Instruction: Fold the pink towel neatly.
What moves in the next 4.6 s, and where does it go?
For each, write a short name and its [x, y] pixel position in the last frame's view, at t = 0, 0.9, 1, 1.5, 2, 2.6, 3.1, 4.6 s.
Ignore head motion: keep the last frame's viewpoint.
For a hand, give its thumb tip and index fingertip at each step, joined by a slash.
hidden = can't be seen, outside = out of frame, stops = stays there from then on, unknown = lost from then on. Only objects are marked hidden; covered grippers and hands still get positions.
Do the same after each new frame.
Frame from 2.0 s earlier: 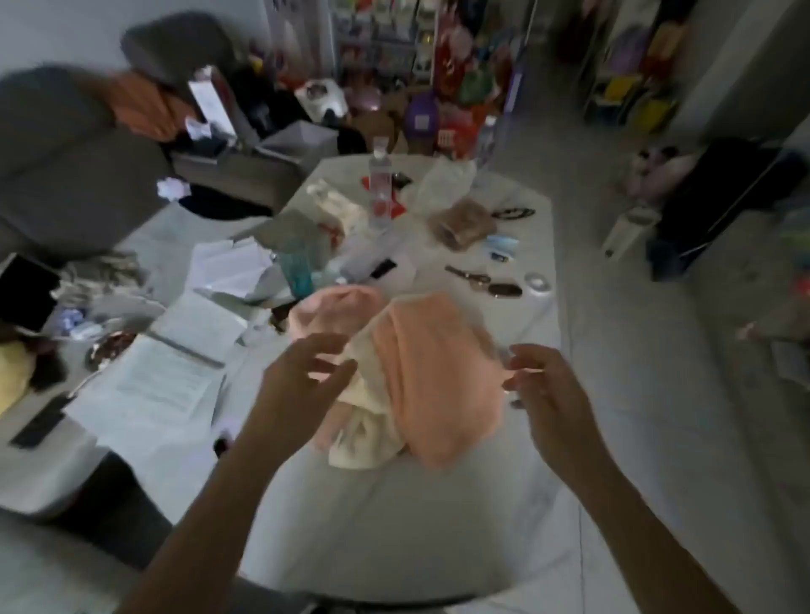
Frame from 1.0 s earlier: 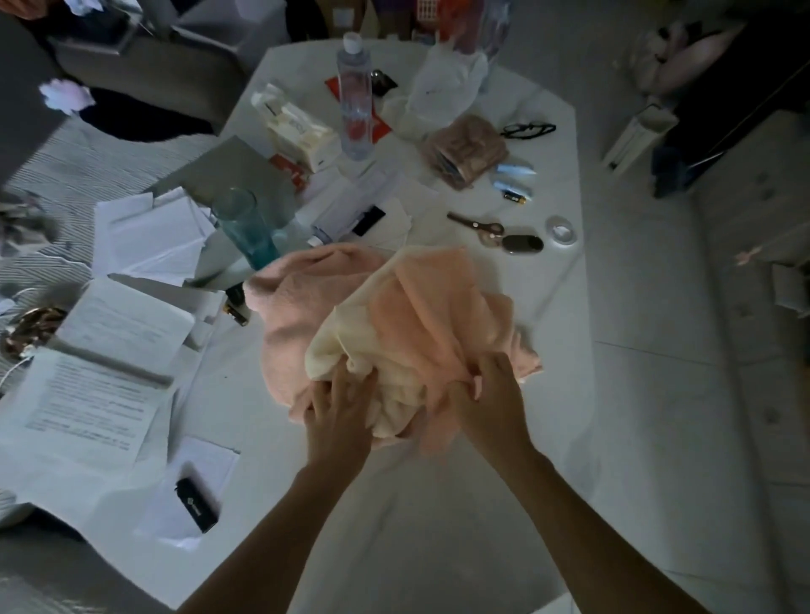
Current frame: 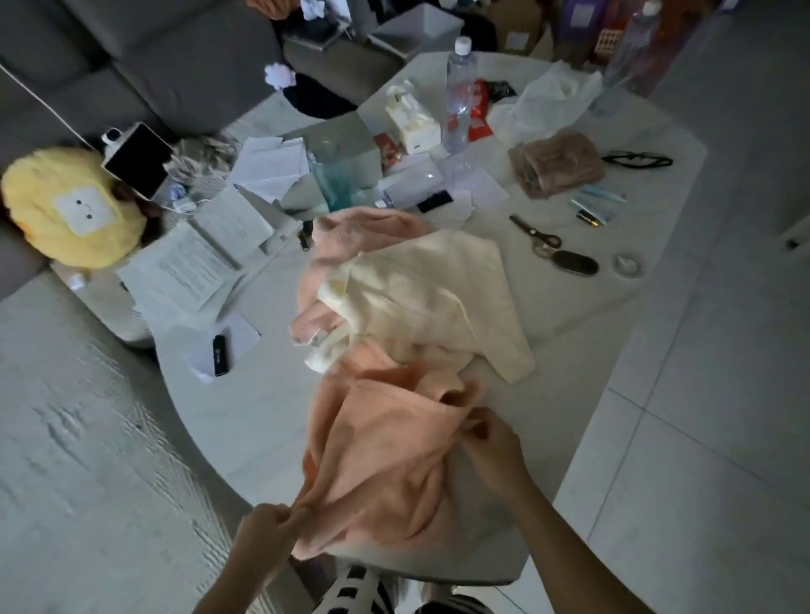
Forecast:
peach-pink towel: [380, 449] [342, 490] [339, 487] [347, 496] [364, 494] [364, 494] [358, 486] [350, 489]
left hand: [306, 515]/[286, 553] [280, 482]/[283, 487] [280, 464]/[286, 458] [302, 461]/[310, 472] [304, 425]/[311, 447] [303, 430]/[304, 447] [330, 385]/[334, 406] [288, 433]/[291, 454]
right hand: [454, 430]/[458, 416] [412, 481]/[424, 475] [395, 445]/[408, 439] [363, 440]/[404, 451] [505, 414]/[495, 423] [458, 477]/[461, 488] [425, 437]/[424, 430] [393, 437]/[392, 447]

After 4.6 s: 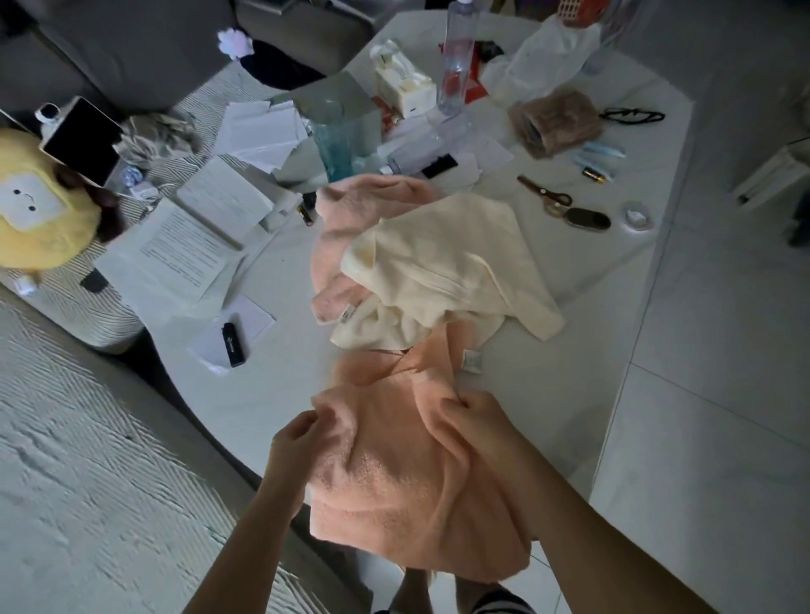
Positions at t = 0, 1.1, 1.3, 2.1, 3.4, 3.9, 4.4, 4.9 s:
peach-pink towel: [411, 462] [422, 464] [428, 465] [430, 462] [428, 465] [431, 478] [452, 513] [490, 478]
left hand: [334, 414]/[339, 435] [342, 414]/[342, 419] [323, 380]/[325, 382] [322, 424]/[317, 431] [354, 550]/[346, 541] [363, 590]/[353, 554] [302, 543]/[310, 534] [271, 478]/[269, 433]
right hand: [443, 405]/[442, 417] [528, 426]/[519, 436] [536, 405]/[527, 383] [528, 384]/[526, 396] [527, 525]/[541, 526] [538, 583]/[533, 568] [614, 494]/[610, 496] [663, 363]/[674, 360]

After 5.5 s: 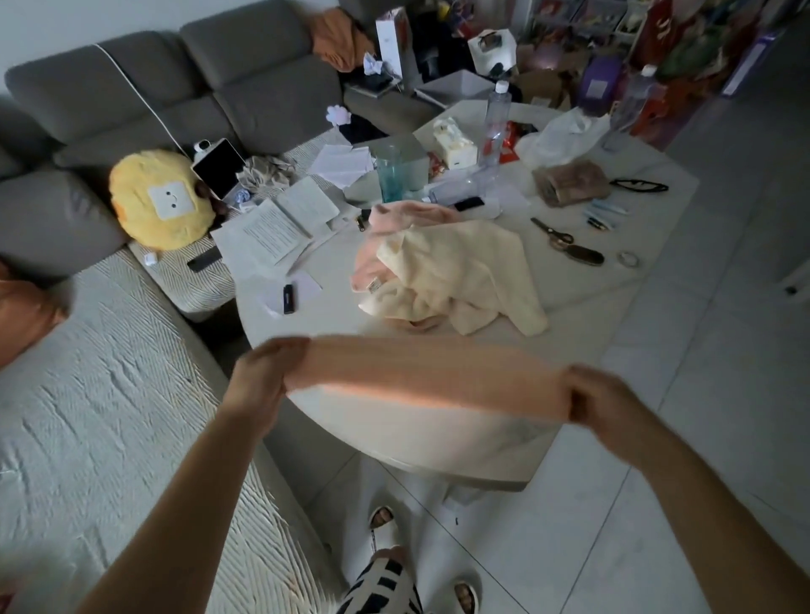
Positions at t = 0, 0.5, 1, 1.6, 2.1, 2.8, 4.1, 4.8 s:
peach-pink towel: [430, 373] [417, 418] [415, 408] [398, 383] [400, 404] [401, 397] [424, 415] [427, 400]
left hand: [299, 352]/[307, 342] [322, 435]/[322, 437] [342, 364]/[335, 378] [318, 304]/[325, 312] [336, 339]/[335, 335] [318, 357]/[320, 349] [296, 405]/[305, 398] [348, 336]/[353, 334]
right hand: [561, 381]/[549, 382] [500, 437]/[505, 446] [466, 363]/[490, 375] [482, 371]/[483, 367] [485, 371]/[496, 359] [489, 360]/[491, 364] [561, 424]/[559, 427] [520, 365]/[519, 374]

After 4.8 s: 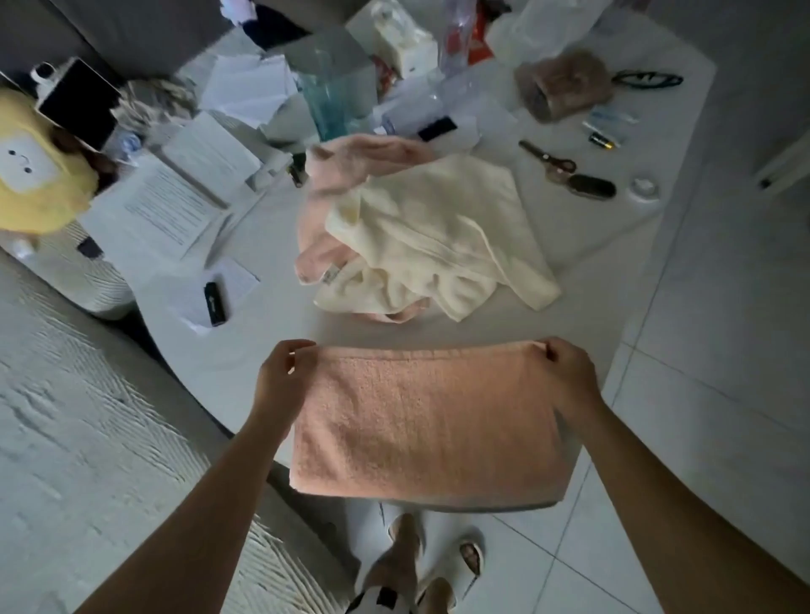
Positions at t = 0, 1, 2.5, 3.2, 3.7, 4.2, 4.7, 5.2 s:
peach-pink towel: [428, 422] [417, 413] [441, 468] [463, 501] [473, 439] [470, 444] [471, 448] [467, 451]
left hand: [309, 353]/[315, 347] [346, 355]/[337, 321] [353, 522]/[351, 498] [353, 587]/[373, 563] [457, 365]/[451, 369] [451, 381]/[467, 365] [480, 362]/[477, 362] [462, 405]/[469, 364]
right hand: [537, 356]/[535, 367] [484, 361]/[498, 324] [446, 565]/[437, 545] outside/[473, 606] [556, 425]/[556, 425] [527, 426]/[542, 404] [556, 420]/[557, 410] [498, 450]/[539, 428]

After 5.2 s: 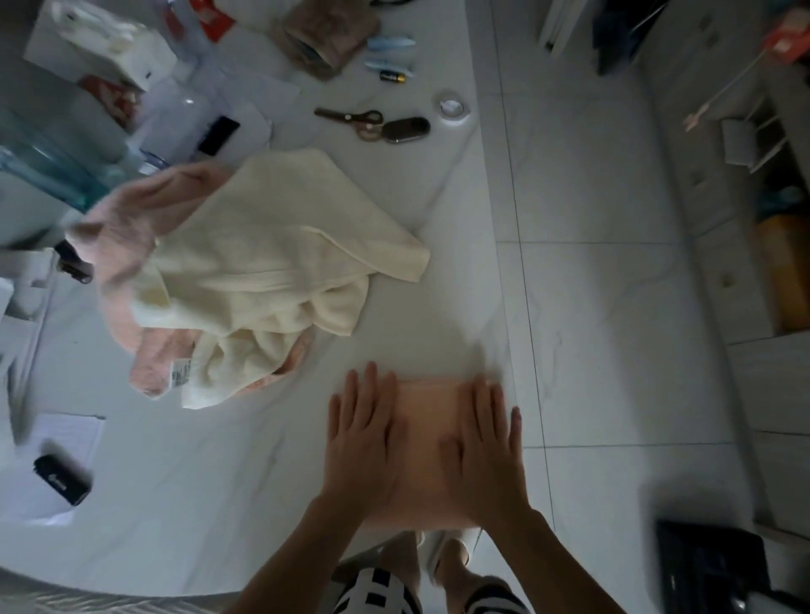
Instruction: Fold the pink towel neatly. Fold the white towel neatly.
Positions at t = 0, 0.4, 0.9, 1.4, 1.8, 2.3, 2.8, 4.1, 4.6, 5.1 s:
peach-pink towel: [424, 449] [424, 450] [437, 338] [445, 170] [434, 159] [431, 169] stops
cream-white towel: [272, 266] [272, 266] [272, 266] [272, 266] [289, 262] [311, 289] [352, 352] [345, 417] [370, 399] [289, 304]
left hand: [395, 417]/[381, 371] [367, 433]/[337, 429] [381, 353]/[377, 340] [411, 198]/[404, 195] [285, 239]/[225, 204] [404, 345]/[410, 360] [291, 351]/[276, 362] [159, 459]/[106, 449] [269, 499]/[227, 493] outside
right hand: [449, 435]/[473, 390] [475, 445]/[489, 475] [492, 307]/[494, 315] [472, 108]/[478, 123] [420, 211]/[406, 173] [337, 256]/[358, 269] [407, 393]/[406, 383] [390, 252]/[383, 251] [438, 289]/[434, 282] outside/[431, 76]

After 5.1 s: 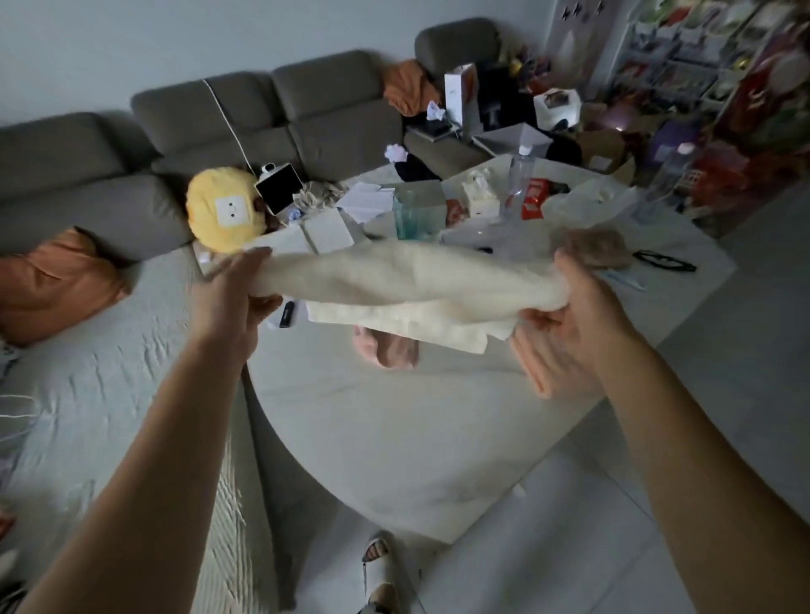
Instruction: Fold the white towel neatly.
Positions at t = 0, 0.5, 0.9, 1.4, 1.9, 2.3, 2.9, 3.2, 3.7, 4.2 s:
cream-white towel: [411, 289] [418, 447] [420, 440] [415, 416] [411, 399] [416, 430] [413, 441] [414, 441] [414, 450] [420, 458]
left hand: [267, 255]/[266, 257] [307, 525]/[312, 527] [323, 469]/[326, 476] [340, 371]/[323, 352] [339, 366]/[348, 358] [344, 370]/[359, 361] [345, 373]/[339, 368] [327, 402]/[321, 410] [298, 468]/[313, 470] [323, 484]/[323, 491]
right hand: [547, 254]/[533, 272] [526, 525]/[524, 526] [520, 477]/[525, 485] [478, 371]/[492, 369] [513, 367]/[502, 347] [520, 383]/[508, 370] [502, 397]/[504, 380] [518, 445]/[520, 442] [547, 497]/[549, 508] [523, 510]/[530, 505]

